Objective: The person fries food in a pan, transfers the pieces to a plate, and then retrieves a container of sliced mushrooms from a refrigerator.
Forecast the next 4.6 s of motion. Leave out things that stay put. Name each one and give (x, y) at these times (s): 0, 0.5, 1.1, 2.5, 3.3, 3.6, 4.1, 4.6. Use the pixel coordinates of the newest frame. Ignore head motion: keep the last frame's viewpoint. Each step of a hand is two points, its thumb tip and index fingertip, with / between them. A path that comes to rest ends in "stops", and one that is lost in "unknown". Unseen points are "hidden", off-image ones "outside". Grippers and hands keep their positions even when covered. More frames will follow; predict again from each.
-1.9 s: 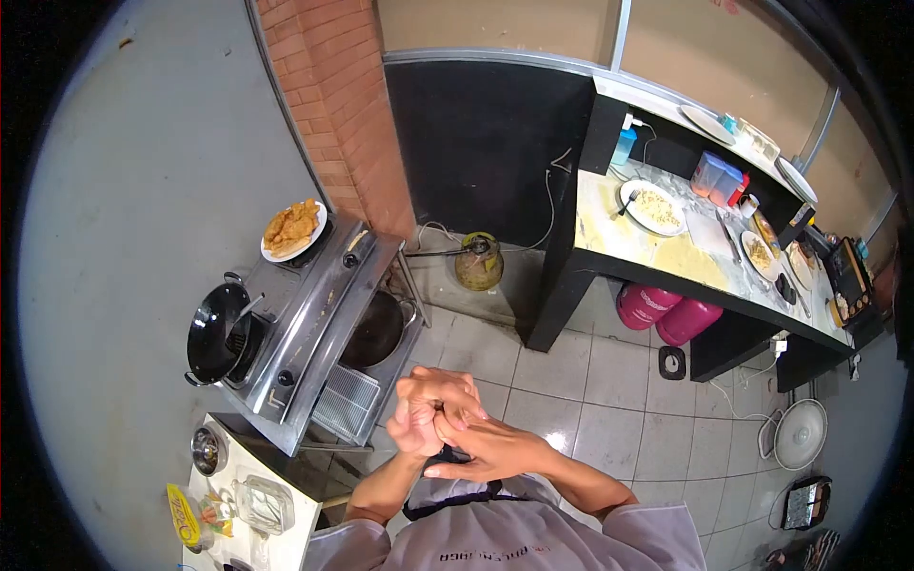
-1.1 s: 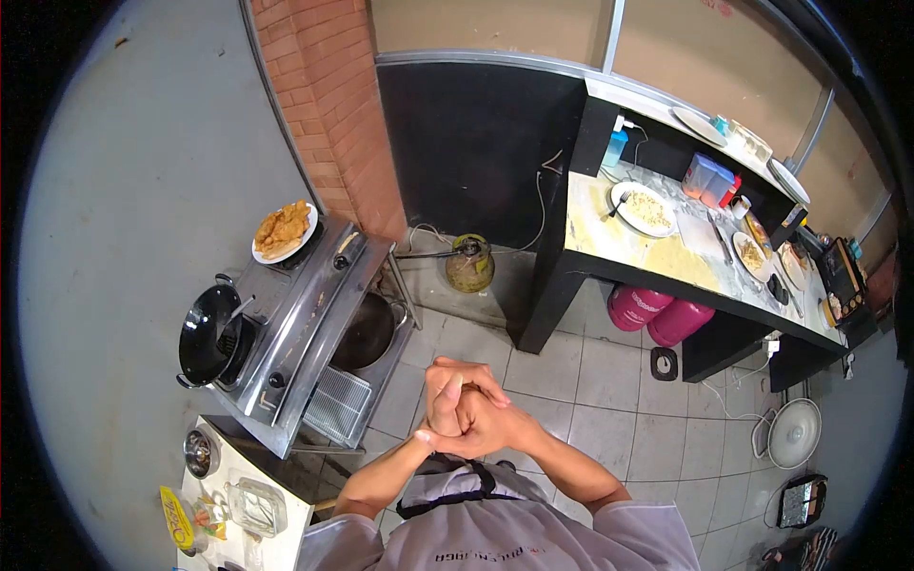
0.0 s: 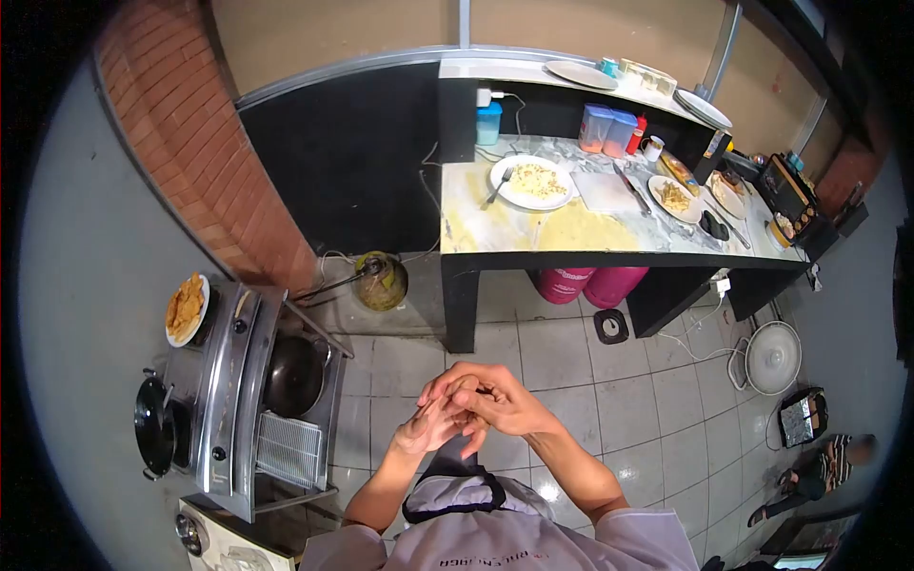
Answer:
left hand: (411, 432)/(462, 383) (563, 295)/(559, 304) (679, 235)/(674, 247) (758, 223)/(762, 216) (784, 227)/(784, 233) (777, 226)/(782, 234) (780, 232)/(782, 237) (780, 240)/(777, 243)
right hand: (454, 395)/(439, 400) (565, 209)/(523, 251) (678, 198)/(666, 213) (779, 248)/(783, 245) (789, 234)/(787, 230) (790, 233)/(788, 229) (787, 235)/(786, 232) (792, 242)/(792, 245)

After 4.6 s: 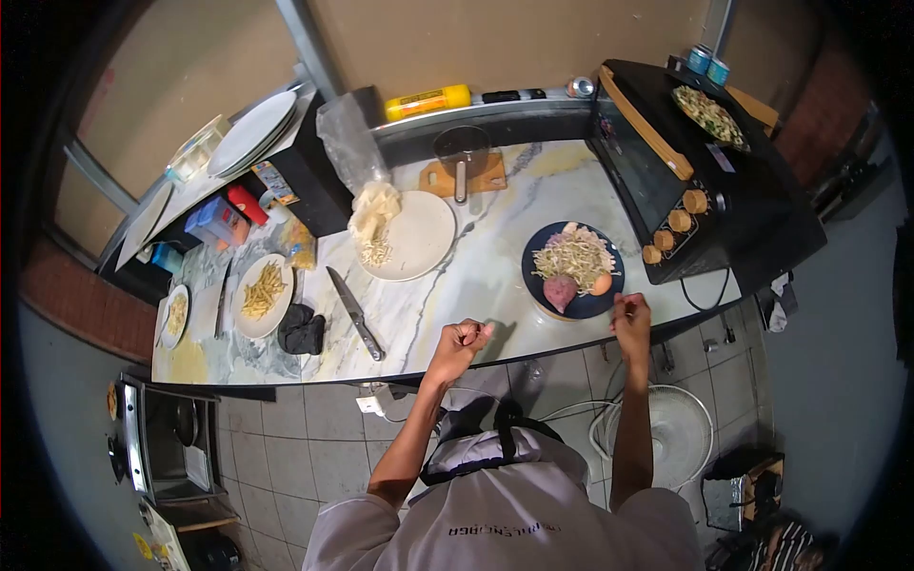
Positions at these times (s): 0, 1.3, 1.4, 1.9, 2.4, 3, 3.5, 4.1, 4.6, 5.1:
dark blue plate with bean sprouts, egg and sweet potato: (573, 268) (574, 270) (574, 271) (581, 195) (566, 245) (563, 260) (552, 238) (549, 217) stops
brown paper bowl of vegetables: (566, 288) (566, 288) (566, 288) (566, 288) (566, 288) (557, 279) (550, 272) (547, 248) (547, 245) (552, 237)
left hand: (490, 331)/(463, 345) (525, 269)/(523, 268) (523, 269)/(522, 267) (540, 207)/(525, 176) (519, 253)/(514, 223) (521, 265)/(514, 244) (509, 241)/(500, 225) (510, 217)/(503, 204) stops
right hand: (619, 295)/(621, 303) (609, 291)/(613, 303) (611, 288)/(613, 299) (636, 222)/(623, 214) (635, 294)/(623, 306) (591, 297)/(585, 289) (581, 270)/(572, 269) (573, 249)/(572, 249) stops

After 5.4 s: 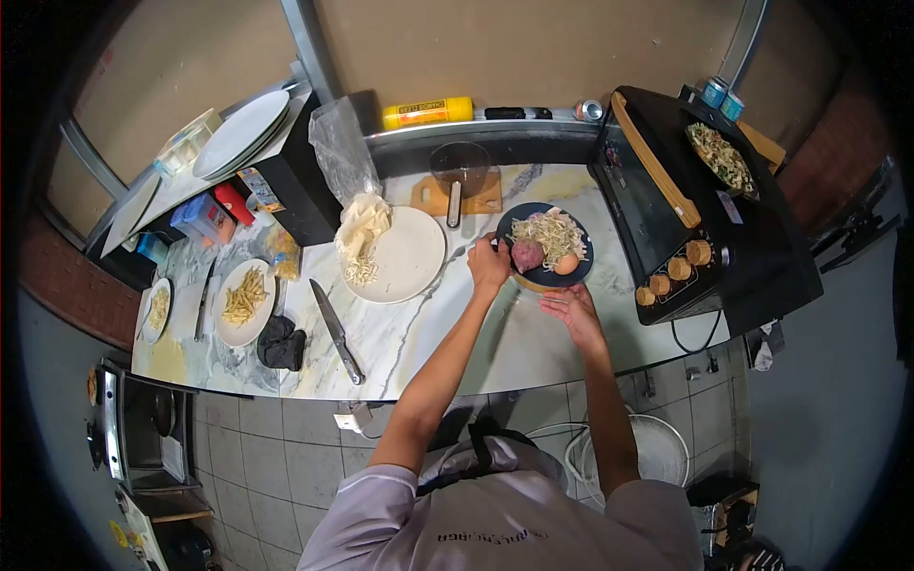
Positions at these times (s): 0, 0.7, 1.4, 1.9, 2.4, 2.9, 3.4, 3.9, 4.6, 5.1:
left hand: (503, 240)/(498, 234) (510, 241)/(518, 253) (532, 261)/(547, 277) (547, 282)/(552, 283) (595, 361)/(601, 356) (665, 418)/(668, 417) (677, 454)/(677, 456) (681, 461)/(678, 466) (700, 531)/(697, 531) outside
right hand: (564, 286)/(564, 285) (564, 281)/(566, 281) (613, 329)/(605, 332) (617, 382)/(608, 391) (653, 402)/(641, 405) (702, 433)/(695, 437) (703, 459)/(695, 460) (700, 479)/(695, 483) (715, 551)/(710, 549) outside

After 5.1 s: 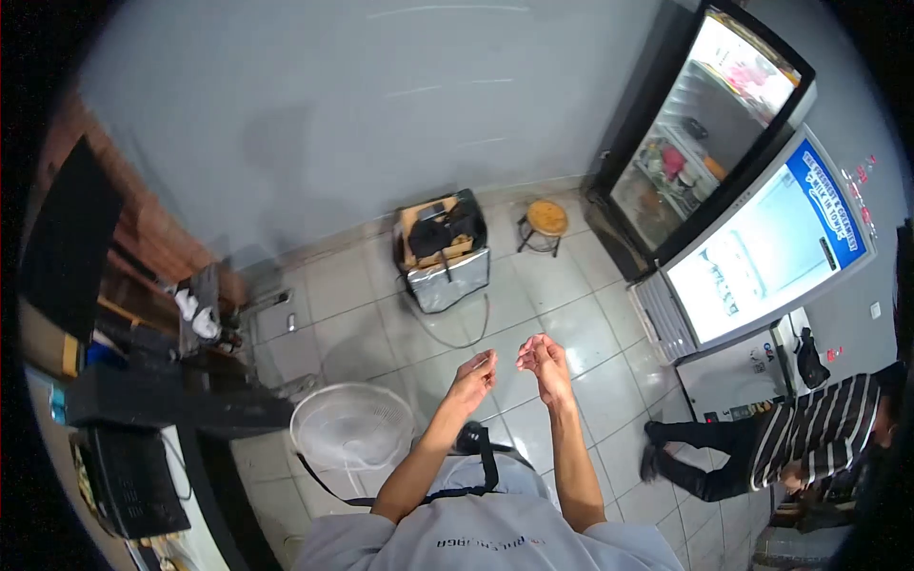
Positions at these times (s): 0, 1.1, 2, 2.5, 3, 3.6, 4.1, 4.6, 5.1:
black-framed glass refrigerator door: (700, 138) (700, 138) (719, 132) (704, 122) (723, 125) (755, 167) (764, 174) (761, 140) (761, 140)
left hand: (490, 358)/(491, 353) (651, 158)/(649, 159) (670, 93)/(665, 93) (657, 93)/(652, 93) (649, 106)/(647, 114) (681, 120)/(680, 126) (691, 129)/(683, 133) (693, 134)/(690, 135) (687, 121)/(686, 120)
right hand: (537, 336)/(528, 347) (676, 186)/(671, 185) (670, 154)/(666, 151) (635, 124)/(636, 126) (650, 109)/(659, 112) (697, 153)/(695, 165) (729, 152)/(731, 155) (704, 154)/(710, 154) (696, 148)/(697, 151)

